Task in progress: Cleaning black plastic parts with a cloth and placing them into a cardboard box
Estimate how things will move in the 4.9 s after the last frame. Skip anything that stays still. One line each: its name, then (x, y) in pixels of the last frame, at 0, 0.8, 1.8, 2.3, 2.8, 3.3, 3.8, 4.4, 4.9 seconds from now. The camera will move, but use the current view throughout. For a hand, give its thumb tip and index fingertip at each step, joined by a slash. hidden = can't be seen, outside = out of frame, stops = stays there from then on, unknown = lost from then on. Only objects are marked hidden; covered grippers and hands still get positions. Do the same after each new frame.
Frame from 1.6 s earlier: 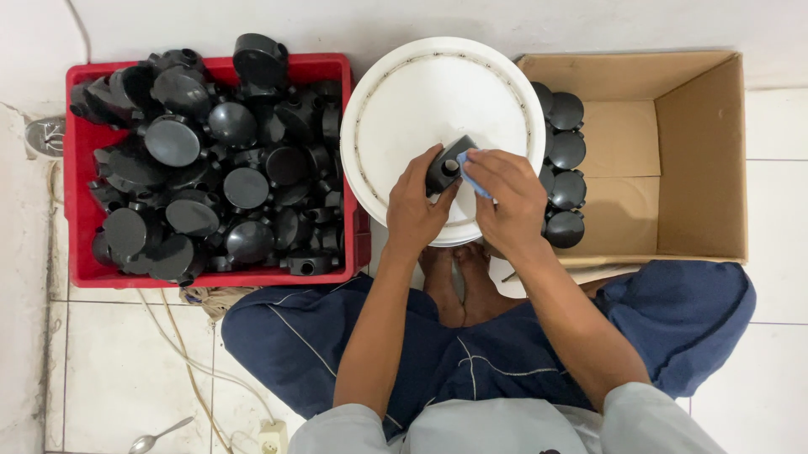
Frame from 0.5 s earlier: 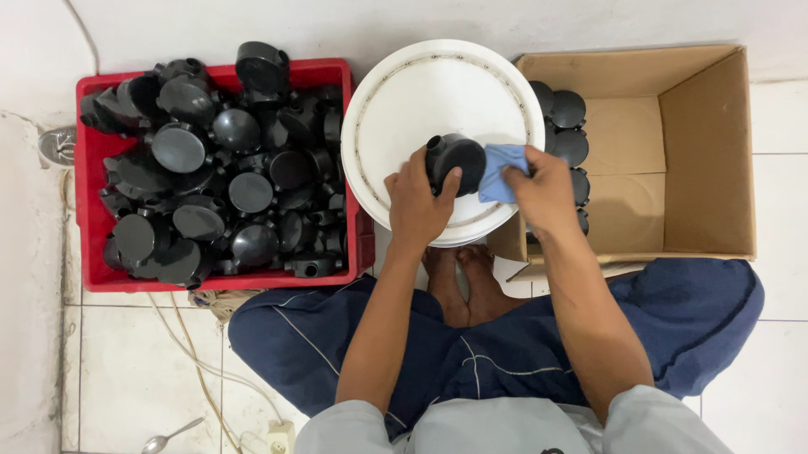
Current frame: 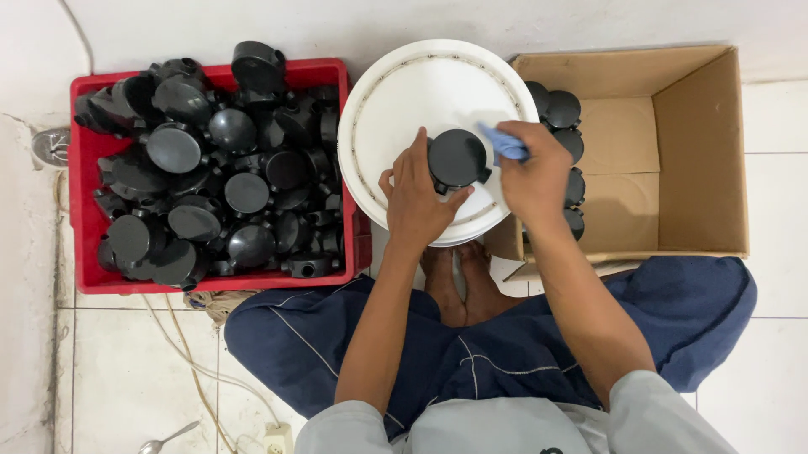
small blue cloth: (505, 143) (453, 157) (460, 139) (472, 154) (462, 169) (449, 159) (512, 153) (503, 156) (472, 156)
left hand: (471, 192)/(421, 131) (455, 196)/(409, 132) (462, 193)/(409, 133) (467, 192)/(408, 129) (453, 189)/(409, 132) (448, 186)/(408, 132) (460, 167)/(435, 142) (403, 138)/(459, 138) (406, 139)/(458, 141)
right hand: (505, 147)/(498, 127) (459, 179)/(435, 161) (475, 161)/(451, 138) (493, 179)/(468, 154) (478, 197)/(448, 179) (458, 186)/(427, 170) (529, 162)/(514, 142) (523, 165)/(502, 142) (486, 168)/(460, 156)

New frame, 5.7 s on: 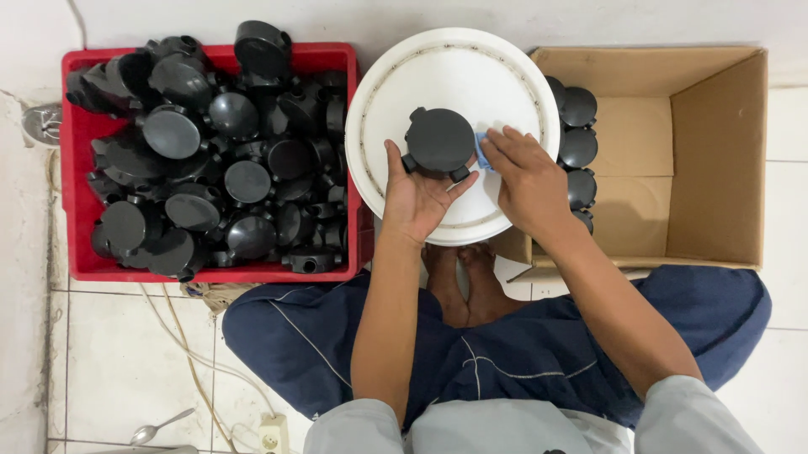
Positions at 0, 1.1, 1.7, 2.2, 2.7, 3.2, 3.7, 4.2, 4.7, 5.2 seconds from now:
round black plastic junction box: (439, 143) (628, 187) (560, 220) (548, 218) stops
left hand: (383, 139)/(441, 135) (603, 184)/(583, 168) (561, 228)/(550, 229) (558, 224)/(544, 225) (595, 218)/(564, 217) (585, 223)/(546, 216) (589, 221)/(546, 216) (583, 223)/(544, 215) stops
right hand: (506, 163)/(483, 144) (641, 205)/(642, 175) (565, 232)/(574, 220) (560, 230)/(564, 218) (564, 227)/(559, 218) (563, 220)/(565, 195) (565, 218)/(570, 190) (562, 225)/(561, 211) (563, 224)/(562, 211) (564, 223)/(569, 208)

